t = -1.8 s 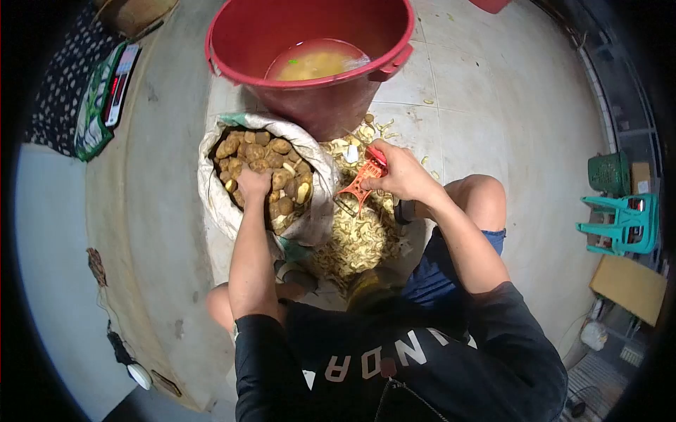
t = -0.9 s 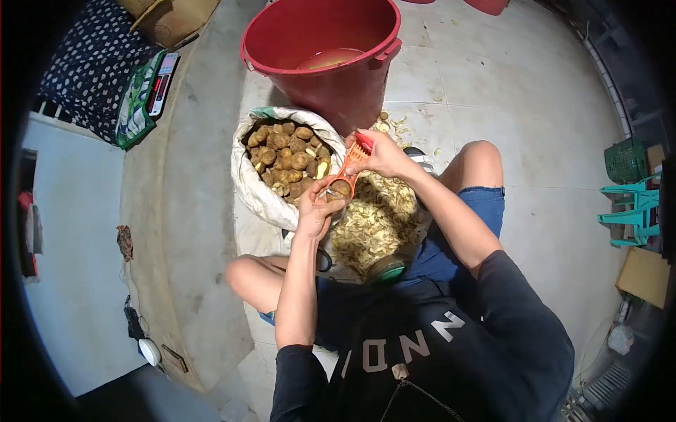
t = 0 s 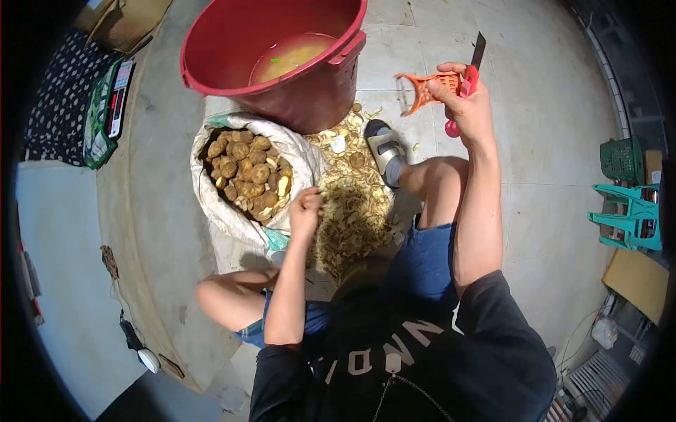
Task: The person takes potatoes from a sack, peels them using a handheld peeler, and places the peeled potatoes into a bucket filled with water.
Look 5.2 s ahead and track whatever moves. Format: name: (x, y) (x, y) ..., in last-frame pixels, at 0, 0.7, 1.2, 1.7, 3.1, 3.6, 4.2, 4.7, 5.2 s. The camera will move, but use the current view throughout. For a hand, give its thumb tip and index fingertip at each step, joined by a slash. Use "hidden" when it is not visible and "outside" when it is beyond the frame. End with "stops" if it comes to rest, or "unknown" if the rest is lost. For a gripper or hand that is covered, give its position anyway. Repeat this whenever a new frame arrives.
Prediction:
orange peeler: (428, 88) (415, 87) (385, 110) (298, 198) (306, 218) (316, 204) (319, 194) (308, 210) (297, 255)
red-handled knife: (471, 76) (446, 67) (418, 82) (312, 163) (331, 185) (351, 169) (347, 161) (331, 178) (289, 236)
small potato: (357, 160) (354, 153) (352, 148) (289, 221) (283, 241) (276, 247) (285, 248) (277, 249) (253, 235)
left hand: (318, 198)/(317, 192) (379, 157)/(371, 144) (355, 155)/(348, 142) (290, 233)/(287, 200) (285, 257)/(285, 214) (279, 264)/(280, 217) (290, 266)/(285, 223) (282, 266)/(278, 222) (264, 248)/(250, 213)
right hand: (427, 87)/(438, 76) (410, 78)/(425, 66) (385, 106)/(397, 85) (295, 204)/(298, 172) (301, 227)/(307, 195) (312, 210)/(322, 183) (315, 207)/(323, 179) (301, 225)/(309, 195) (308, 243)/(299, 227)

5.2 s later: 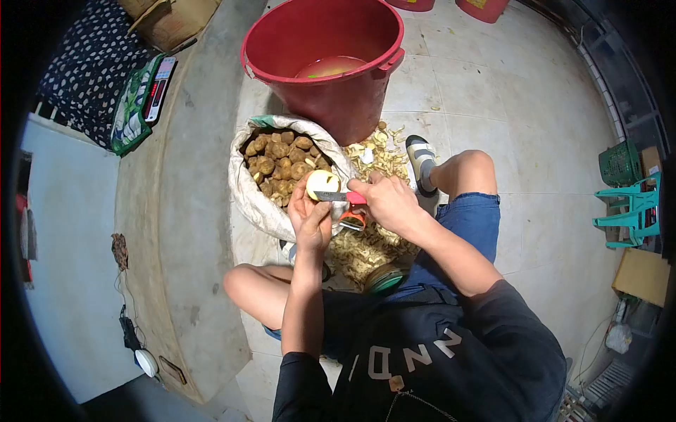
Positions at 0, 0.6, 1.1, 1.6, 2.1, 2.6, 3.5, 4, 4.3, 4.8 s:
orange peeler: (355, 216) (373, 172) (372, 168) (373, 167) (383, 156) (371, 171) (373, 166) (371, 174) (372, 173) (382, 161)
red-handled knife: (350, 197) (396, 144) (394, 139) (397, 135) (404, 126) (396, 138) (398, 136) (396, 143) (398, 142) (409, 133)
small potato: (322, 186) (320, 191) (343, 198) (342, 200) (338, 204) (344, 198) (347, 198) (344, 195) (343, 196) (339, 199)
left hand: (328, 202)/(315, 173) (324, 206)/(312, 174) (342, 215)/(341, 181) (338, 219)/(341, 181) (333, 228)/(340, 186) (340, 217)/(340, 180) (347, 217)/(343, 180) (344, 214)/(341, 179) (341, 213)/(337, 177) (330, 217)/(339, 184)
right hand: (366, 205)/(360, 188) (370, 178)/(377, 159) (366, 179)/(373, 154) (368, 177)/(373, 151) (377, 166)/(380, 142) (368, 177)/(373, 150) (369, 174)/(374, 148) (366, 183)/(372, 154) (370, 179)/(375, 152) (375, 169)/(380, 143)

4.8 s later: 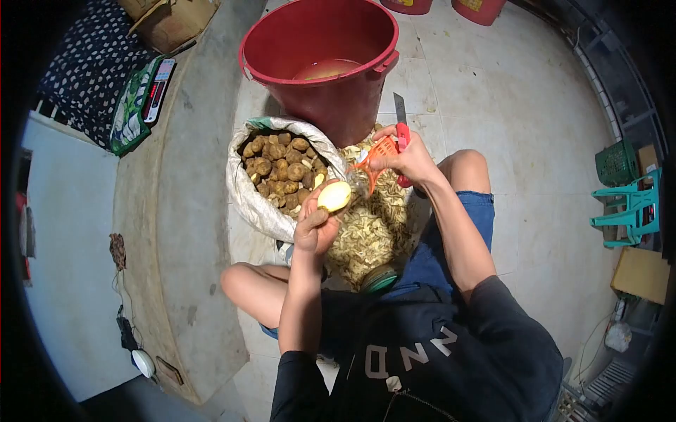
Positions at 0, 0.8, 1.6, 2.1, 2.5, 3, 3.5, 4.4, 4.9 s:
orange peeler: (376, 159) (374, 152) (374, 159) (358, 162) (353, 175) (357, 166) (363, 167) (381, 150) (396, 144)
red-handled knife: (402, 132) (404, 130) (401, 133) (384, 138) (373, 152) (382, 143) (382, 141) (411, 126) (421, 121)
small potato: (334, 196) (334, 186) (294, 191) (327, 205) (332, 205) (301, 195) (339, 207) (347, 200) (337, 201)
left hand: (325, 213)/(334, 181) (325, 203)/(331, 175) (290, 185)/(293, 173) (317, 189)/(319, 193) (321, 191)/(324, 195) (293, 186)/(307, 190) (332, 189)/(338, 204) (334, 183)/(344, 192) (320, 185)/(316, 171)
right hand: (369, 167)/(375, 142) (368, 159)/(377, 134) (371, 158)/(376, 140) (356, 161)/(363, 144) (349, 182)/(355, 161) (355, 167)/(363, 149) (357, 177)/(359, 154) (380, 150)/(387, 132) (395, 140)/(405, 121)

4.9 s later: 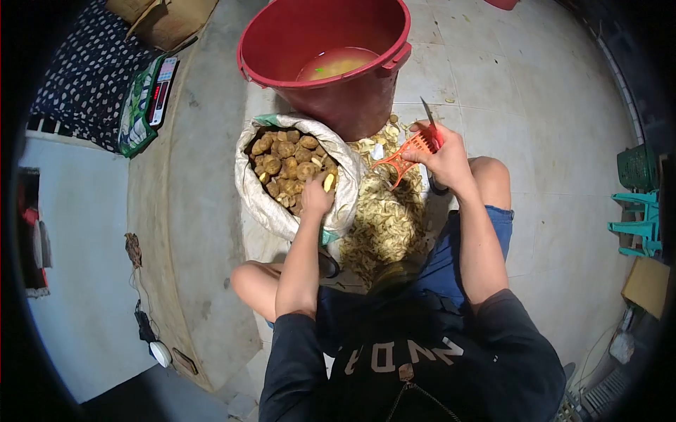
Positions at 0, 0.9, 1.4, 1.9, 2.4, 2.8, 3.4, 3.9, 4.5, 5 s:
orange peeler: (405, 157) (370, 173) (368, 175) (383, 172) (364, 186) (358, 196) (367, 182) (363, 185) (369, 177) (364, 185)
red-handled knife: (434, 132) (391, 148) (390, 148) (404, 142) (388, 161) (379, 170) (391, 156) (387, 156) (395, 153) (394, 157)
small potato: (342, 214) (322, 215) (328, 225) (335, 242) (336, 242) (333, 247) (333, 253) (332, 249) stops
small oblong potato: hidden (335, 202) (343, 212) (338, 212) (334, 208) (340, 216) (338, 222) (339, 219) (332, 221) (330, 219)
left hand: (328, 188)/(325, 173) (347, 213)/(329, 192) (348, 221)/(337, 206) (346, 228)/(328, 203) (342, 225)/(330, 193) (345, 232)/(335, 199) (333, 241)/(335, 206) (336, 239)/(333, 205) (326, 237)/(329, 205) (323, 233)/(328, 203)
right hand: (404, 154)/(415, 130) (365, 174)/(371, 156) (363, 181)/(372, 162) (379, 171)/(390, 152) (360, 185)/(366, 170) (356, 190)/(359, 175) (368, 166)/(367, 161) (366, 167)/(366, 165) (371, 161)/(372, 158) (367, 167)/(367, 165)

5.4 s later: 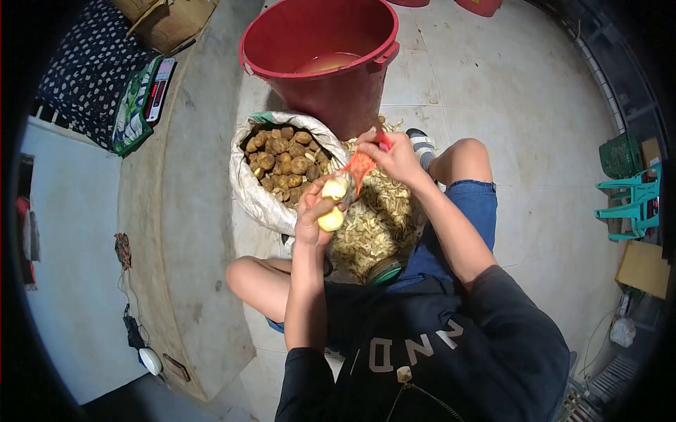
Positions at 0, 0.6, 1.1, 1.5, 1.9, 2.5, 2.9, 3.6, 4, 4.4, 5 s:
red-handled knife: (382, 139) (389, 134) (391, 131) (399, 126) (399, 128) (393, 134) (385, 141) (392, 131) (387, 136) (399, 131) (382, 136)
small oblong potato: (335, 190) (335, 189) (335, 191) (336, 188) (327, 189) (330, 182) (334, 186) (331, 188) (330, 186) (317, 183) (323, 197)
left hand: (327, 201)/(332, 176) (326, 203)/(333, 177) (323, 205)/(333, 175) (313, 200)/(321, 176) (325, 186)/(325, 173) (327, 197)/(324, 168) (334, 202)/(326, 175) (326, 201)/(329, 171) (323, 200)/(326, 173) (297, 193)/(320, 172) (306, 188)/(321, 188)
right hand: (364, 149)/(364, 146) (366, 146)/(366, 143) (367, 142)/(367, 141) (370, 137)/(369, 135) (367, 140)/(367, 137) (366, 144)/(365, 142) (358, 151)/(357, 149) (365, 142)/(365, 141) (363, 144)/(364, 140) (371, 135)/(371, 133) (356, 141)/(357, 140)

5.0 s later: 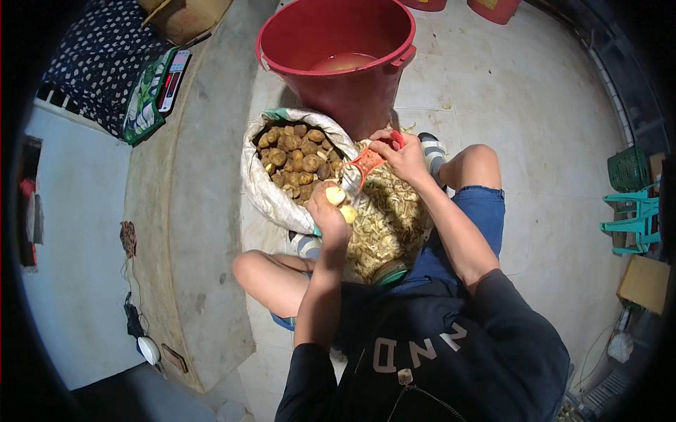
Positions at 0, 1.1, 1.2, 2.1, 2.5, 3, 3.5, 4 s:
orange peeler: (367, 162) (396, 145) (397, 144) (411, 138) (426, 132) (410, 142) (400, 148) (372, 178)
red-handled knife: (397, 138) (434, 126) (435, 126) (446, 119) (465, 113) (448, 121) (430, 124) (377, 155)
small potato: (346, 214) (340, 198) (342, 199) (377, 211) (310, 47) hidden hidden hidden
small oblong potato: (335, 195) (347, 189) (351, 188) (372, 184) (298, 43) hidden hidden hidden
left hand: (319, 185)/(334, 186) (360, 184)/(349, 180) (362, 185)/(352, 179) (382, 183)/(381, 183) (291, 66)/(324, 71) (378, 188)/(354, 173) (318, 160)/(302, 151) (334, 161)/(327, 149)
right hand: (371, 142)/(371, 140) (406, 128)/(407, 124) (407, 128)/(407, 124) (420, 121)/(419, 119) (437, 115)/(437, 112) (419, 125)/(421, 121) (410, 130)/(413, 123) (380, 161)/(376, 156)

